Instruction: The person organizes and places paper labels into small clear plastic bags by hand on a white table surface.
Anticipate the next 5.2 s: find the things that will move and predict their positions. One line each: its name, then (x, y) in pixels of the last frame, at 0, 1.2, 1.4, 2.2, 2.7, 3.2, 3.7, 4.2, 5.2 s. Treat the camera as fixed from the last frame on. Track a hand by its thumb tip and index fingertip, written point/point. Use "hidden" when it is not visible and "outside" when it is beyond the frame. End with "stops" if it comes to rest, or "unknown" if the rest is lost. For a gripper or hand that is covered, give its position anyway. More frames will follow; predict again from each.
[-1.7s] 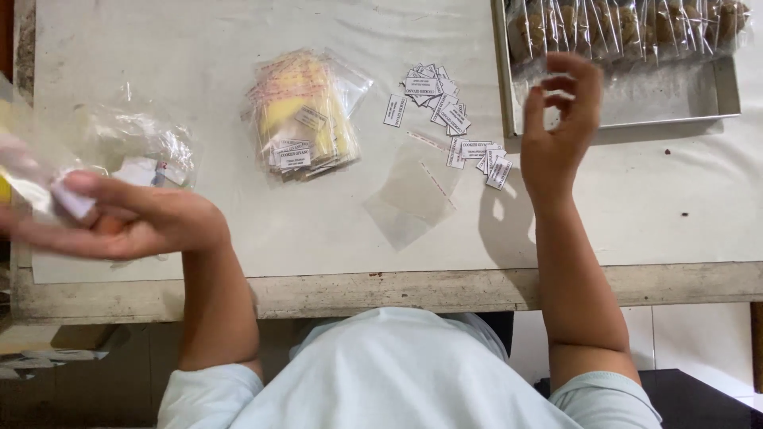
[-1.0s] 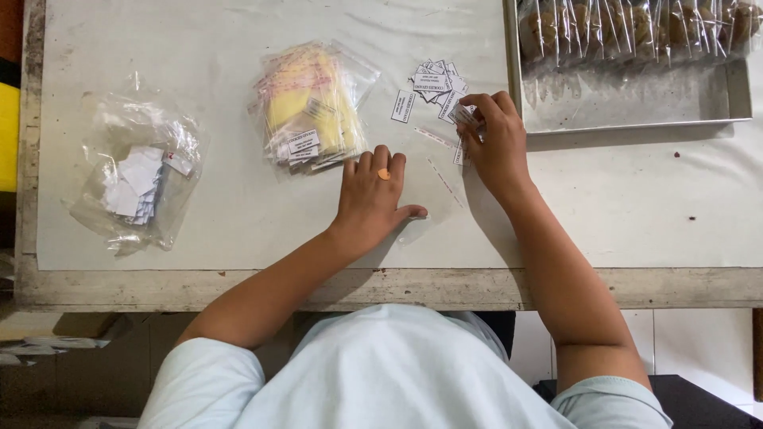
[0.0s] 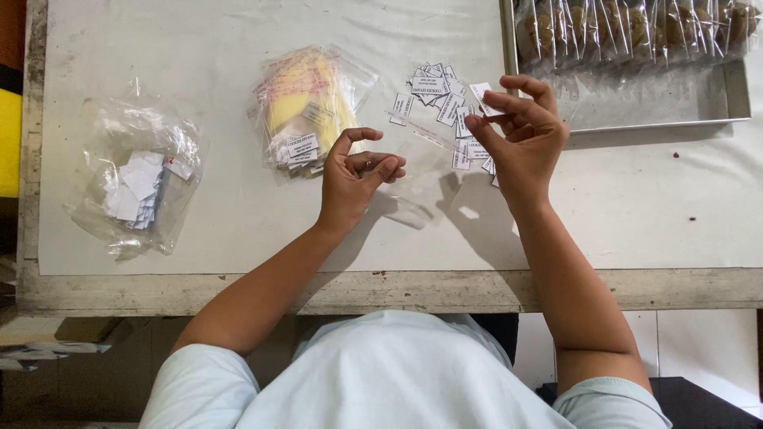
small clear plastic bag: (403, 164) (408, 168) (409, 169) (419, 170) (418, 174) (415, 174) (411, 175) (410, 179) (269, 60)
white paper label: (484, 99) (428, 154) (429, 155) (428, 153) (410, 162) (399, 161) (392, 161) (391, 167) (249, 91)
left hand: (395, 162)/(381, 139) (401, 166)/(392, 151) (400, 169)/(394, 151) (400, 165)/(393, 133) (392, 160)/(402, 149) (376, 143)/(403, 142) (376, 146)/(401, 140) (378, 147)/(401, 144) (244, 87)/(244, 52)
right hand: (466, 117)/(486, 92) (435, 158)/(438, 157) (435, 160)/(439, 159) (429, 164)/(431, 153) (422, 170)/(419, 160) (421, 168)/(412, 156) (425, 164)/(404, 143) (424, 170)/(397, 146) (477, 120)/(461, 110)

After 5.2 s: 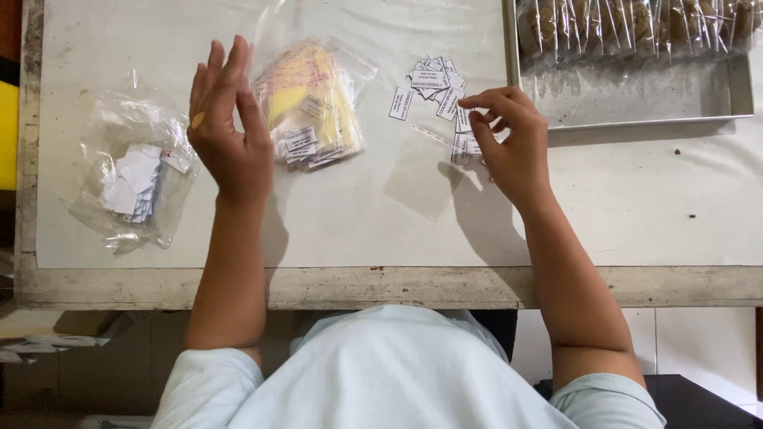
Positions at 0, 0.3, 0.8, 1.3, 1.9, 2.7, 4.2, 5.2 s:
small clear plastic bag: (265, 54) (289, 108) (283, 117) stops
small clear plastic bag: (422, 176) (422, 176) (429, 176) (420, 176) (407, 161) (412, 161) (421, 158) (420, 166)
white paper label: (244, 86) (260, 114) (280, 150) stops
white paper label: (464, 118) (464, 118) (471, 112) (466, 113) (497, 89) (435, 155) (414, 164) (402, 153)
left hand: (240, 81)/(240, 46) (296, 136)/(291, 119) (412, 190)/(399, 177) (400, 166)/(395, 165) (397, 152)/(375, 131) (408, 164)/(398, 140) (392, 146)/(405, 138) (402, 153)/(411, 131)
right hand: (476, 116)/(460, 105) (478, 123)/(473, 109) (471, 127)/(471, 93) (478, 123)/(476, 95) (499, 100)/(497, 86) (431, 146)/(443, 138) (428, 167)/(429, 149) (422, 154)/(419, 142)

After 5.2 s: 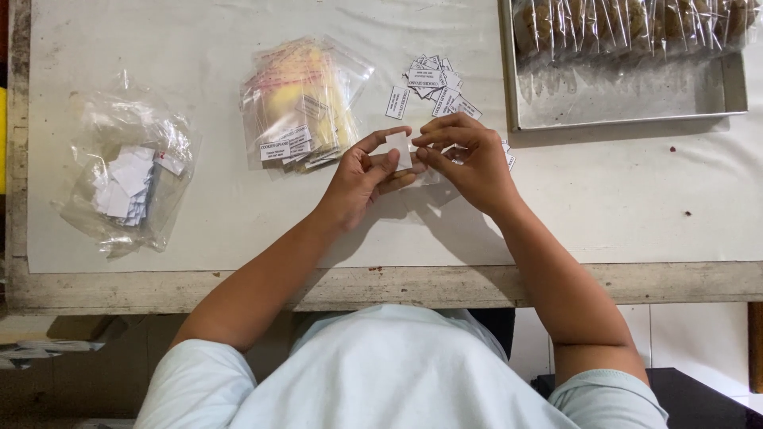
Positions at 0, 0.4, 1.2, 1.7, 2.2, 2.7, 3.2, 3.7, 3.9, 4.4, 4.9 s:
small clear plastic bag: (417, 164) (416, 167) (385, 141) (286, 112) stops
small clear plastic bag: hidden hidden hidden (413, 162) (417, 164) (420, 146) (410, 136) (409, 136) (409, 138) (414, 152) (417, 156)
white paper label: (399, 151) (392, 150) (358, 129) (319, 142) (288, 152) stops
white paper label: hidden hidden hidden (468, 116) (465, 119) (488, 98) (478, 95) (466, 118) (444, 129) (429, 143) (406, 161)
left hand: (399, 152)/(407, 129) (375, 134)/(404, 136) (359, 123)/(386, 109) (289, 158)/(297, 123) (423, 181)/(397, 154) (403, 152)/(393, 136) (400, 148)/(390, 125) (397, 148)/(388, 122) (401, 149)/(392, 125) (408, 159)/(397, 134) (401, 146)/(407, 143)
right hand: (419, 152)/(416, 141) (426, 159)/(408, 149) (439, 149)/(412, 138) (464, 113)/(465, 101) (460, 116)/(468, 106) (483, 89)/(490, 91) (486, 97)/(488, 87) (458, 120)/(463, 106) (450, 121)/(442, 111) (435, 145)/(437, 123) (423, 156)/(417, 143)

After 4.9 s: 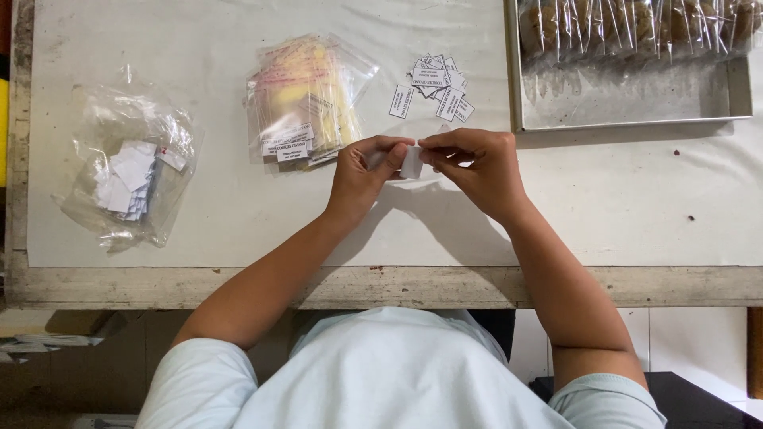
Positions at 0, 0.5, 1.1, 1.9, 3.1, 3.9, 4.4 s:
white paper label: (411, 162) (412, 152) (403, 155) (410, 161) (403, 157) (396, 157) (395, 158)
left hand: (406, 147)/(412, 144) (409, 152)/(411, 136) (418, 165)/(422, 138) (396, 142)/(417, 135) (385, 135)/(408, 127) (380, 132)/(400, 120) (382, 131)/(405, 118)
right hand: (428, 157)/(423, 144) (428, 157)/(429, 146) (419, 165)/(418, 155) (420, 166)/(425, 162) (425, 159)/(410, 138) (429, 157)/(412, 150) (436, 159)/(406, 157)

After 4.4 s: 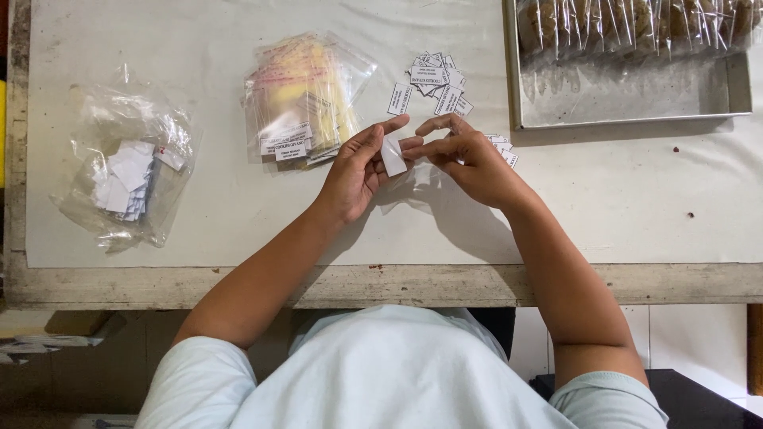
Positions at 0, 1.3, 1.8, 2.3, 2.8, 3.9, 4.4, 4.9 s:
small clear plastic bag: (411, 167) (293, 104) (291, 110) hidden hidden hidden hidden hidden
stack of yellowish plastic bags: (303, 99) (303, 99) (305, 97) (310, 99) (324, 104) (338, 123) (319, 118) (313, 116)
large bunch of printed paper labels: (434, 76) (434, 76) (434, 76) (434, 76) (434, 76) (435, 90) (457, 99) (460, 108)
left hand: (379, 129)/(402, 116) (310, 134)/(307, 122) (304, 119)/(249, 98) (322, 119)/(265, 96) (330, 129)/(281, 97) (333, 148)/(284, 59) (349, 106)/(321, 40) (439, 118)/(435, 90)
right hand: (434, 157)/(404, 154) (449, 114)/(451, 85) (455, 124)/(457, 89) (504, 87)/(508, 54) (392, 150)/(403, 113) (455, 98)/(440, 70) (435, 113)/(446, 71) (453, 127)/(457, 90)

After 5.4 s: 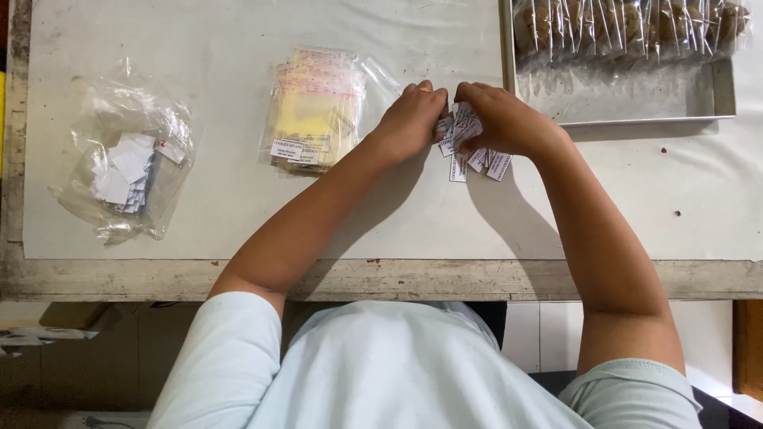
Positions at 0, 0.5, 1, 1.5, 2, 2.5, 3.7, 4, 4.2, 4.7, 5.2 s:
large bunch of printed paper labels: (458, 125) (458, 117) (426, 134) (422, 137) (415, 140) (406, 137) (404, 135) (405, 136) (414, 143) (416, 149) hidden
small bunch of printed paper labels: (488, 160) (488, 160) (488, 160) (490, 158) (490, 156) (456, 137) (437, 162) (429, 155) (424, 147) (420, 153) hidden
left hand: (435, 129)/(438, 117) (447, 86)/(448, 86) (422, 142)/(430, 114) (410, 147)/(418, 129) (406, 147)/(411, 131) (399, 147)/(402, 130) (394, 144)/(403, 127) (396, 143)/(406, 122) (398, 149)/(413, 132) (401, 154)/(416, 143) (389, 176)/(385, 111)
right hand: (466, 155)/(460, 111) (450, 124)/(452, 109) (424, 147)/(424, 132) (501, 182)/(478, 143) (490, 166)/(482, 147) (458, 149)/(452, 125) (440, 176)/(444, 156) (425, 170)/(427, 138) (422, 155)/(426, 110) (419, 155)/(421, 112) (403, 164)/(389, 149)

